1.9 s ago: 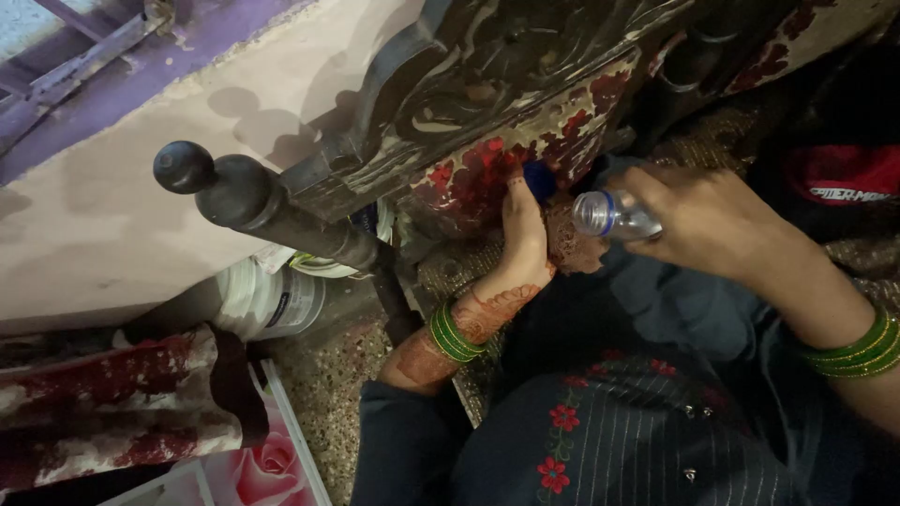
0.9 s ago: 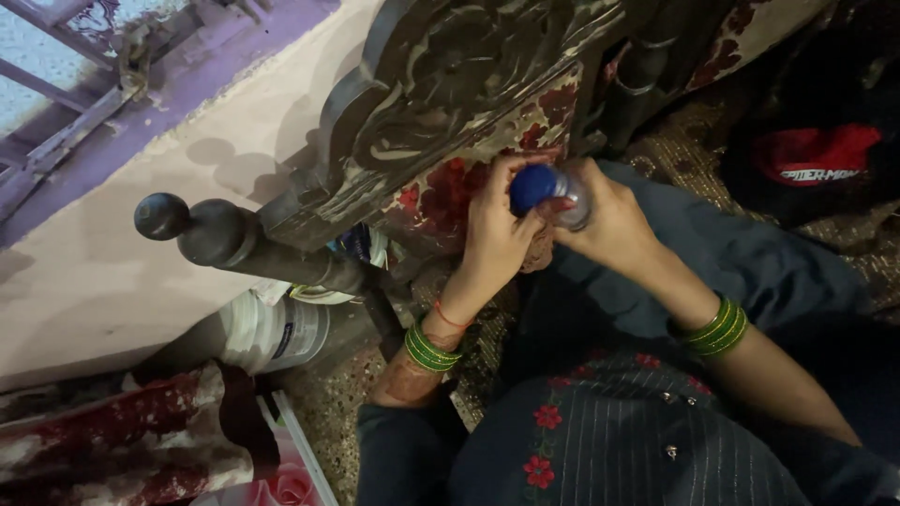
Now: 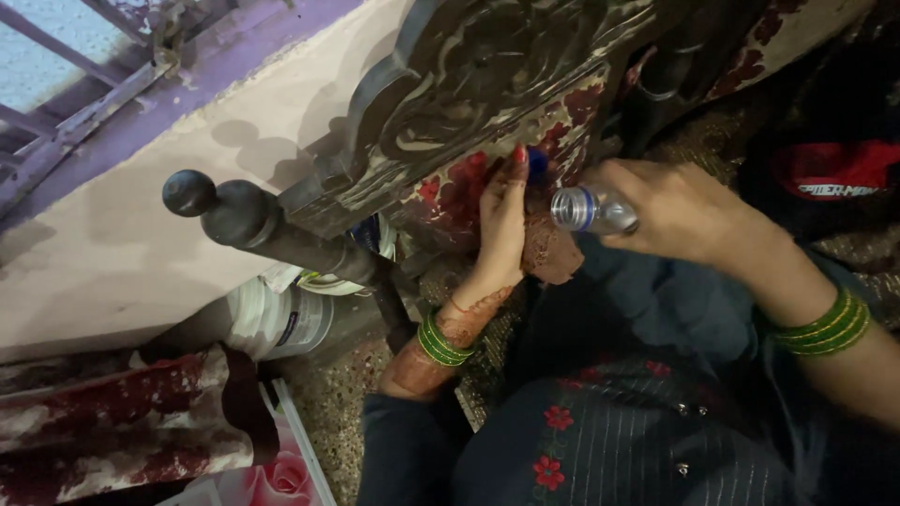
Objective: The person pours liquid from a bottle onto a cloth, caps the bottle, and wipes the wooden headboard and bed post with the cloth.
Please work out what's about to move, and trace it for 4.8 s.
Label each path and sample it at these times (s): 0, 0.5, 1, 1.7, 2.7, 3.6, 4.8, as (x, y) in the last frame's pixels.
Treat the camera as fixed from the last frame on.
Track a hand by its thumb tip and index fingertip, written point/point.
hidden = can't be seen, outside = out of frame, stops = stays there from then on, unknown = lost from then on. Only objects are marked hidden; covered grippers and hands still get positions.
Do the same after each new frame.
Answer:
clear plastic bottle: (599, 212) (585, 212) (586, 199) (591, 203) (598, 213) (612, 207) (756, 181)
blue bottle cap: (536, 163) (531, 168) (539, 154) (583, 177) (584, 191) (597, 183) (788, 145)
brown cloth: (550, 247) (546, 247) (538, 243) (542, 259) (556, 267) (563, 268) (652, 247)
left hand: (520, 162)/(542, 152) (510, 160)/(530, 143) (526, 162)/(536, 136) (571, 205)/(576, 163) (599, 223)/(588, 158) (600, 219)/(586, 179) (642, 210)/(646, 204)
right hand: (606, 239)/(599, 182) (594, 238)/(580, 187) (569, 237)/(580, 173) (567, 238)/(581, 171) (573, 242)/(594, 179) (584, 225)/(622, 173) (737, 171)/(803, 147)

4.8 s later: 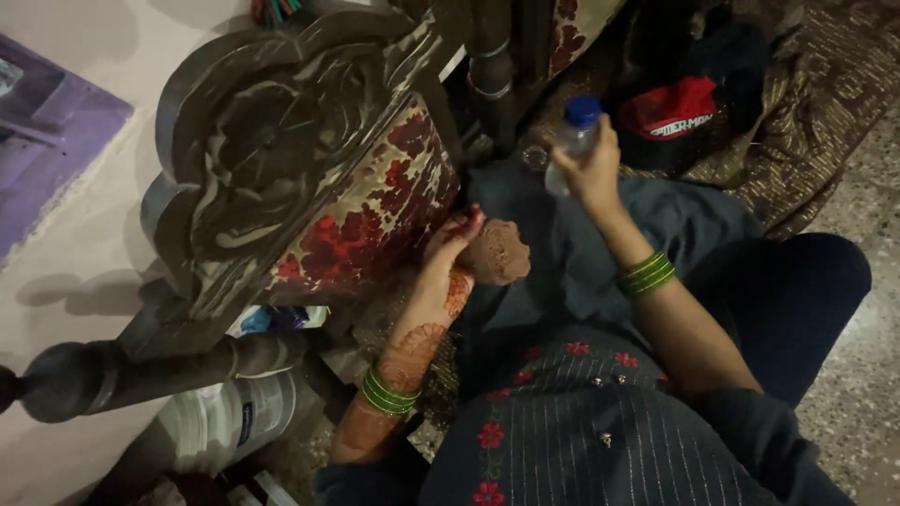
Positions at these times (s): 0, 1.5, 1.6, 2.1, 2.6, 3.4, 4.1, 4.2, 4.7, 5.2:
clear plastic bottle: (571, 150) (580, 130) stops
blue bottle cap: (582, 111) (594, 91) stops
brown cloth: (495, 253) (435, 276) (416, 283) (363, 273) (317, 312) (309, 308) (271, 346) (254, 341) (233, 279) (308, 193)
left hand: (470, 224)/(476, 215) (405, 252)/(408, 236) (385, 264)/(385, 248) (346, 301)/(332, 285) (265, 354)/(251, 348) (290, 328)/(270, 320) (218, 345)/(214, 336) (186, 328)/(185, 321) (85, 289)/(81, 279) (292, 235)/(273, 207)
right hand: (554, 147)/(595, 107) (450, 278)/(437, 241) (442, 286)/(433, 261) (366, 233)/(365, 240) (346, 272)/(342, 256) (316, 316)/(294, 266) (293, 335)/(278, 315) (281, 325)/(281, 314) (304, 304)/(298, 271) (315, 169)/(278, 135)

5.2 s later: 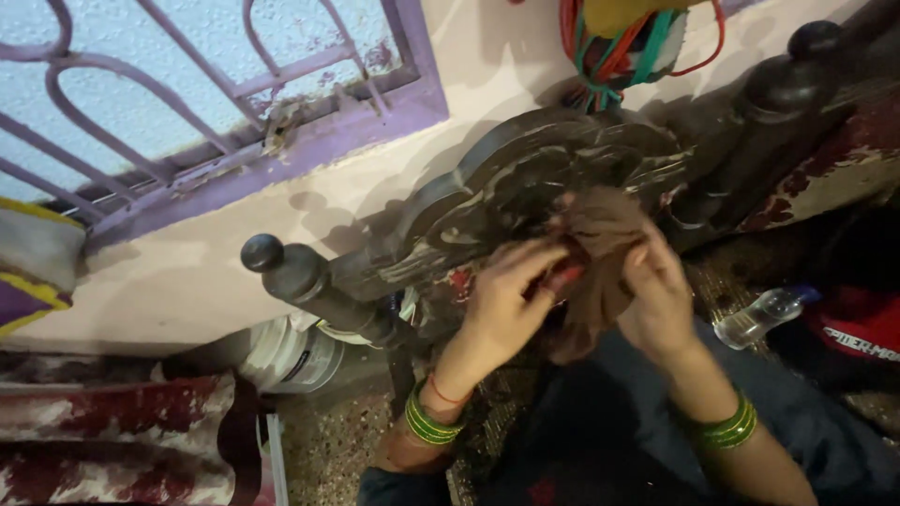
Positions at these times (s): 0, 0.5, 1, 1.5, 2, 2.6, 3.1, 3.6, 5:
brown cloth: (599, 256) (614, 136) (615, 142) (619, 150) (551, 148) (508, 164) (477, 193) (462, 183) (415, 249)
left hand: (557, 275)/(560, 247) (534, 267)/(531, 243) (538, 280)/(539, 252) (534, 283)/(533, 255) (525, 285)/(522, 262) (513, 291)/(505, 279) (500, 294)/(491, 284) (496, 293)/(482, 284) (479, 309)/(456, 310)
right hand: (637, 250)/(602, 202) (603, 178)/(618, 130) (598, 198)/(617, 138) (611, 206)/(623, 146) (540, 213)/(550, 160) (514, 232)/(511, 181) (495, 250)/(476, 205) (471, 233)/(454, 174) (453, 288)/(403, 242)

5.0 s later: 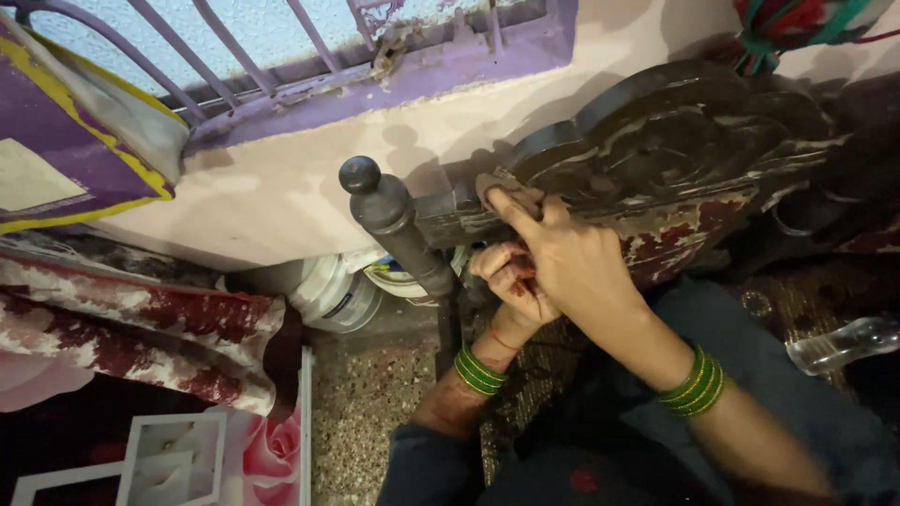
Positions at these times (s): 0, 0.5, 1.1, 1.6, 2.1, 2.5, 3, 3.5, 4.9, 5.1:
brown cloth: (506, 193) (528, 195) (532, 203) (541, 204) (514, 180) (487, 201) (493, 193) (521, 199) (532, 220) (577, 271)
left hand: (555, 270)/(531, 266) (551, 272)/(544, 275) (541, 278)/(538, 277) (552, 278)/(548, 273) (543, 292)/(532, 289) (538, 306)/(528, 303) (523, 305)/(514, 301) (560, 338)/(552, 322) (540, 263)/(515, 216) (575, 290)/(582, 260)
right hand: (536, 241)/(496, 182) (559, 246)/(519, 201) (552, 238)/(528, 203) (560, 242)/(535, 202) (522, 230)/(511, 169) (501, 284)/(483, 190) (532, 285)/(496, 180) (536, 243)/(518, 201) (551, 263)/(549, 225) (600, 289)/(582, 266)

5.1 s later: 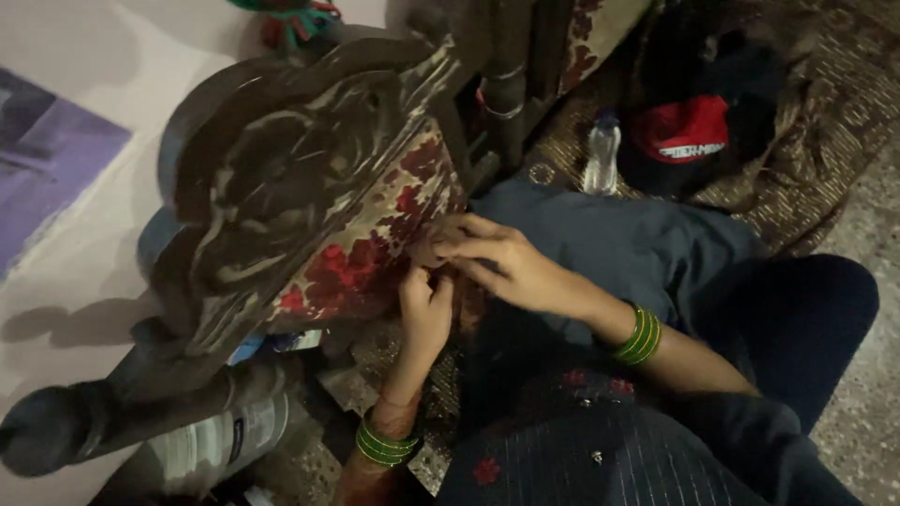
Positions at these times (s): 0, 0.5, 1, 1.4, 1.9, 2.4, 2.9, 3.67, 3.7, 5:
clear plastic bottle: (602, 155) (695, 178) (756, 224) (801, 254) (802, 249) (743, 252) stops
blue bottle cap: (607, 117) (710, 146) (795, 195) (847, 222) (850, 218) (817, 223) (817, 223) hidden hidden hidden
brown cloth: (439, 253) (566, 271) (608, 272) (612, 272) (606, 269) (590, 242) (554, 247) (464, 264) (460, 263) (219, 273)
left hand: (452, 268)/(446, 237) (549, 270)/(551, 251) (596, 266)/(597, 251) (599, 269)/(602, 251) (590, 262)/(587, 242) (566, 266)/(569, 227) (486, 233)/(484, 230) (447, 245)/(440, 221) (439, 248)/(433, 225) (255, 313)/(215, 268)
right hand: (459, 266)/(434, 251) (677, 191)/(714, 187) (721, 236)/(766, 234) (760, 264)/(817, 258) (778, 250)/(849, 253) (629, 255)/(618, 242) (622, 229)/(621, 226) (508, 229)/(504, 218) (504, 222)/(501, 213) (360, 176)/(339, 136)

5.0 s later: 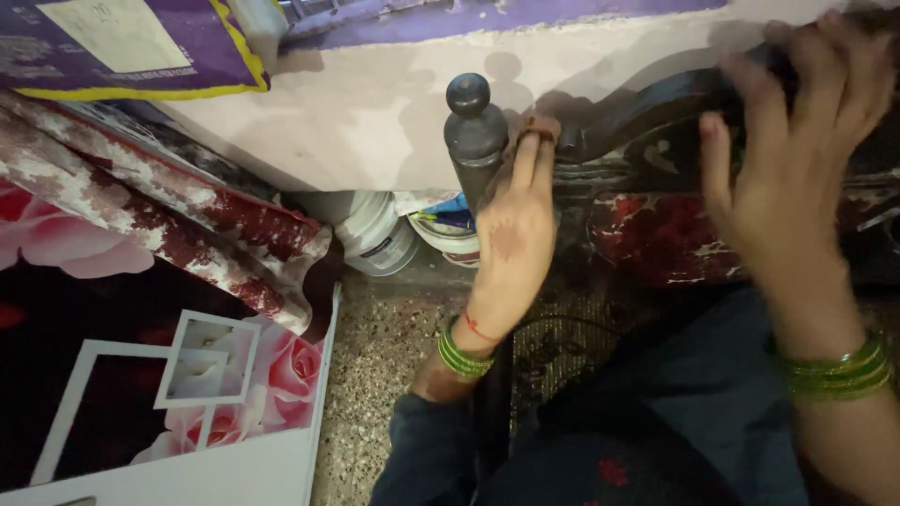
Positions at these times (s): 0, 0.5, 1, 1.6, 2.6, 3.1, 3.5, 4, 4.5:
brown cloth: (536, 138) (541, 152) (534, 166) (542, 156) (522, 147) (524, 143) (545, 184) (540, 179) (551, 189)
left hand: (527, 189)/(540, 132) (533, 207)/(541, 153) (531, 220)/(543, 167) (530, 203)/(544, 151) (511, 206)/(523, 144) (513, 198)/(527, 140) (555, 233)/(563, 182) (557, 217)/(557, 181) (560, 235)/(568, 192)
right hand: (713, 133)/(740, 85) (666, 215)/(681, 190) (666, 221)/(679, 196) (666, 223)/(683, 198) (664, 220)/(680, 197) (664, 221)/(680, 198) (658, 223)/(675, 198) (663, 223)/(680, 199) (663, 223)/(682, 200)

